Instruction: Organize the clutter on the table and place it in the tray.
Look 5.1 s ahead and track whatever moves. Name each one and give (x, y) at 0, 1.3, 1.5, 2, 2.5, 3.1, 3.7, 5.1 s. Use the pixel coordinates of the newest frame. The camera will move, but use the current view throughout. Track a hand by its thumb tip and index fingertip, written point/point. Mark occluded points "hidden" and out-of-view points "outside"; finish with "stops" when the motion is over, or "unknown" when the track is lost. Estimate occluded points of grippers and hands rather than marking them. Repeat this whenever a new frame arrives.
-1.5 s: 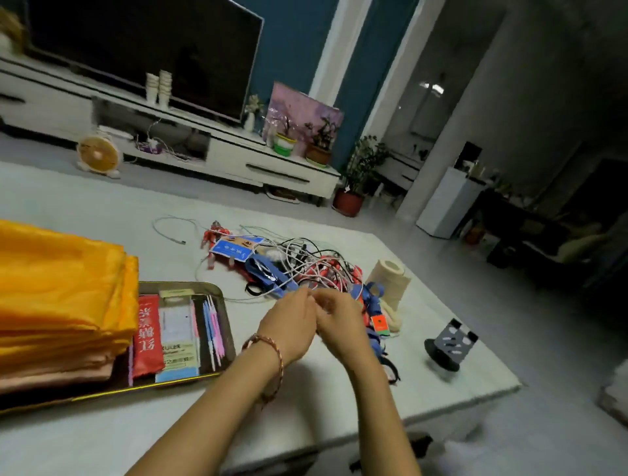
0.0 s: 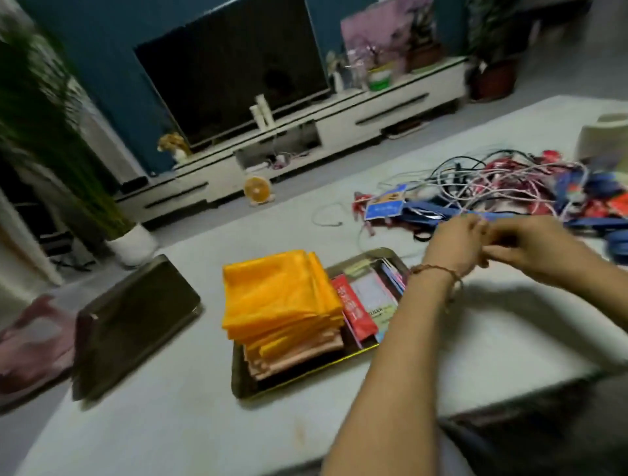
white charging cable: (483, 224) (462, 222) (485, 262) (476, 246) (439, 215) (453, 244) (435, 222) (467, 230)
right hand: (492, 266)/(503, 269) (464, 253)/(471, 253) (476, 237)/(483, 238) (486, 217)/(472, 226) (476, 239)/(468, 241) (477, 220)/(471, 220) (462, 240)/(439, 226) (462, 219)/(444, 221)

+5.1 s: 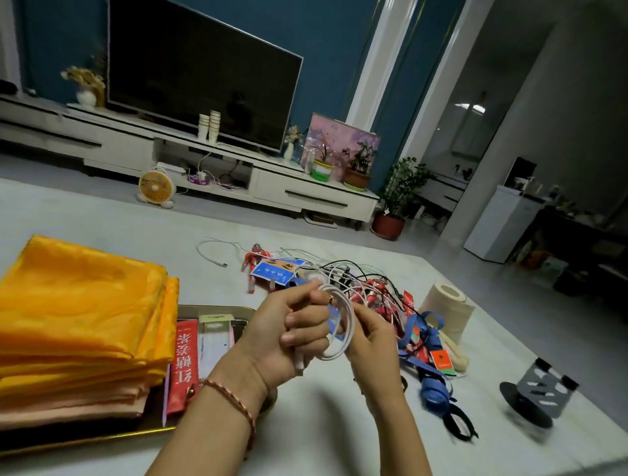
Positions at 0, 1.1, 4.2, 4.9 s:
white charging cable: (339, 322) (298, 305) (323, 318) (337, 336)
black velcro cable tie: (370, 372) (370, 372) (370, 372) (366, 347)
left hand: (318, 279)/(311, 299) (269, 281)/(272, 308) (308, 326)/(312, 333) (317, 340)/(319, 356)
right hand: (338, 310)/(324, 305) (305, 320)/(300, 310) (371, 322)/(357, 333) (377, 348)/(371, 356)

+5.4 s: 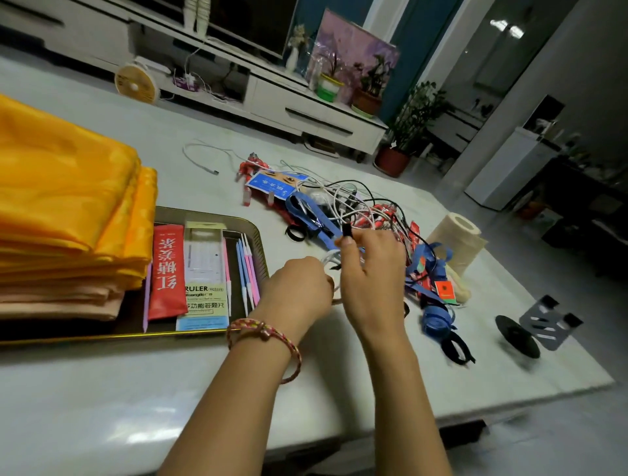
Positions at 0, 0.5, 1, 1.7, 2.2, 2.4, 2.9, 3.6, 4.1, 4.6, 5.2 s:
white charging cable: (332, 270) (340, 281) (327, 266) (321, 270) (327, 272) (330, 272) (345, 271) (320, 265) (318, 264) (301, 271) (315, 276)
black velcro cable tie: (347, 231) (385, 235) (366, 229) (340, 220) (356, 221) (362, 217) (393, 226) (314, 223) (311, 226) (308, 264) (323, 249)
left hand: (319, 275)/(315, 279) (358, 250)/(337, 254) (311, 225)/(315, 236) (326, 255)/(334, 253) (329, 249)/(340, 247) (327, 237)/(345, 242) (351, 243)/(365, 238) (305, 221)/(304, 216) (301, 215)/(299, 214) (292, 237)/(306, 216) (310, 239)/(329, 220)
right hand: (345, 235)/(333, 240) (381, 243)/(366, 248) (352, 252)/(341, 248) (338, 232)/(329, 238) (358, 228)/(345, 233) (360, 222)/(344, 225) (397, 236)/(382, 229) (321, 225)/(321, 209) (312, 233)/(311, 229) (304, 264)/(311, 261) (315, 268)/(312, 256)

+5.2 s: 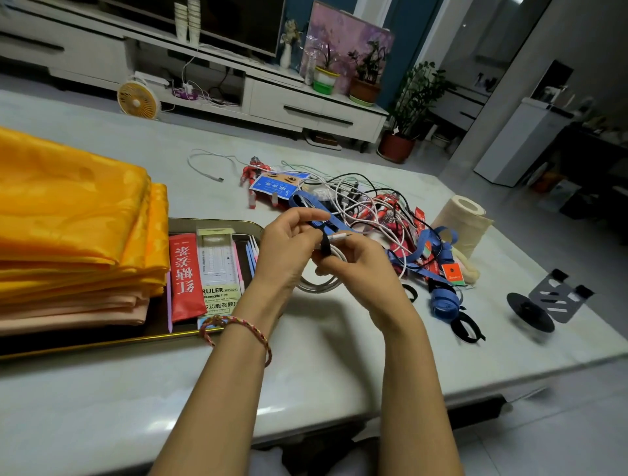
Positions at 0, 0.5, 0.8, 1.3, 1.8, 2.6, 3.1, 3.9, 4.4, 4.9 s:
white charging cable: (320, 270) (331, 284) (320, 295) (311, 289) (302, 280) (240, 215) (231, 253) stops
black velcro cable tie: (325, 243) (338, 261) (323, 272) (307, 258) (299, 249) (256, 244) (231, 242) stops
white USB cable: (392, 236) (392, 236) (392, 236) (392, 236) (392, 236) (392, 236) (392, 236) (392, 243) (389, 211) (301, 256)
left hand: (312, 235)/(328, 216) (334, 248)/(350, 245) (324, 261)/(321, 247) (294, 251)/(285, 234) (292, 241)/(279, 227) (246, 215)/(253, 201) (278, 244)/(293, 232) (323, 267)/(342, 264) (333, 247)/(347, 249) (294, 249)/(304, 251)
right hand: (319, 262)/(314, 251) (330, 263)/(317, 254) (317, 258)/(316, 254) (301, 249)/(303, 245) (299, 243)/(297, 250) (248, 224)/(251, 224) (331, 230)/(323, 224) (403, 254)/(407, 245) (391, 205)/(386, 206) (316, 248)/(325, 246)

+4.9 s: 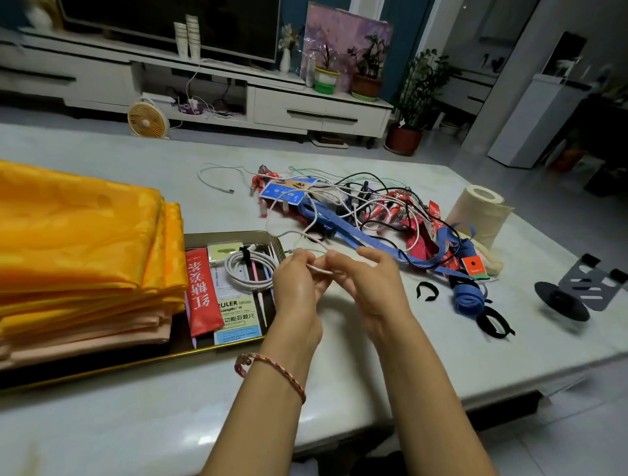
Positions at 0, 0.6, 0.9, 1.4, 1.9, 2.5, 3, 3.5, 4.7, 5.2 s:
white USB cable: (316, 265) (344, 277) (313, 254) (299, 281) (294, 236) (273, 250) (301, 224) (286, 223) (303, 238) (279, 234)
left hand: (309, 256)/(318, 257) (307, 215)/(328, 252) (299, 218)/(305, 226) (258, 197)/(259, 220) (280, 234)/(304, 254) (236, 190)/(247, 198) (265, 177)/(276, 177) (268, 229)/(296, 244) (259, 179)/(283, 202) (278, 227)/(302, 251)
right hand: (330, 253)/(340, 251) (362, 242)/(354, 227) (320, 277)/(312, 293) (320, 284)/(327, 294) (290, 230)/(302, 245) (271, 247)/(274, 266) (306, 254)/(304, 262) (294, 218)/(289, 219) (327, 260)/(322, 262) (293, 228)/(283, 236)

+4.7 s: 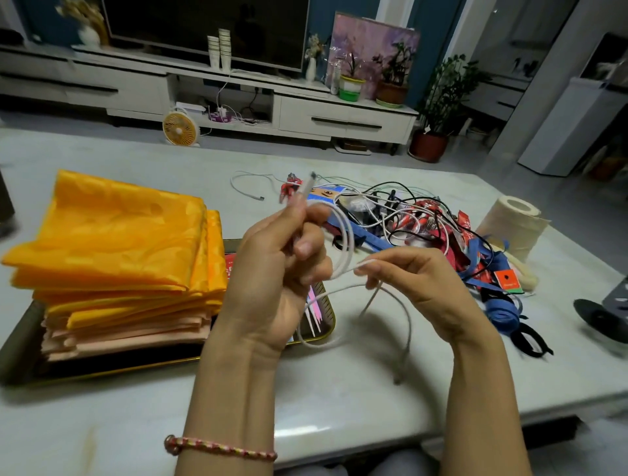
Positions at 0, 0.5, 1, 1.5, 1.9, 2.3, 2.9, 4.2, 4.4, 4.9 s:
white USB cable: (343, 250) (317, 244) (297, 242) (313, 232) (302, 248) (259, 261) (328, 278) (311, 264) (339, 290) (374, 283)
left hand: (301, 192)/(326, 215) (314, 236)/(335, 260) (261, 209)/(279, 211) (266, 188)/(286, 204) (293, 238)/(316, 267) (251, 235)/(270, 226) (309, 230)/(333, 250) (282, 231)/(290, 237) (326, 251)/(332, 269) (345, 253)/(350, 286)
right hand: (362, 271)/(356, 272) (328, 238)/(319, 246) (312, 262)/(296, 290) (328, 308)/(337, 315) (319, 241)/(318, 243) (267, 263)/(251, 242) (342, 267)/(359, 285) (314, 265)/(309, 247) (350, 223)/(317, 249) (351, 231)/(333, 265)

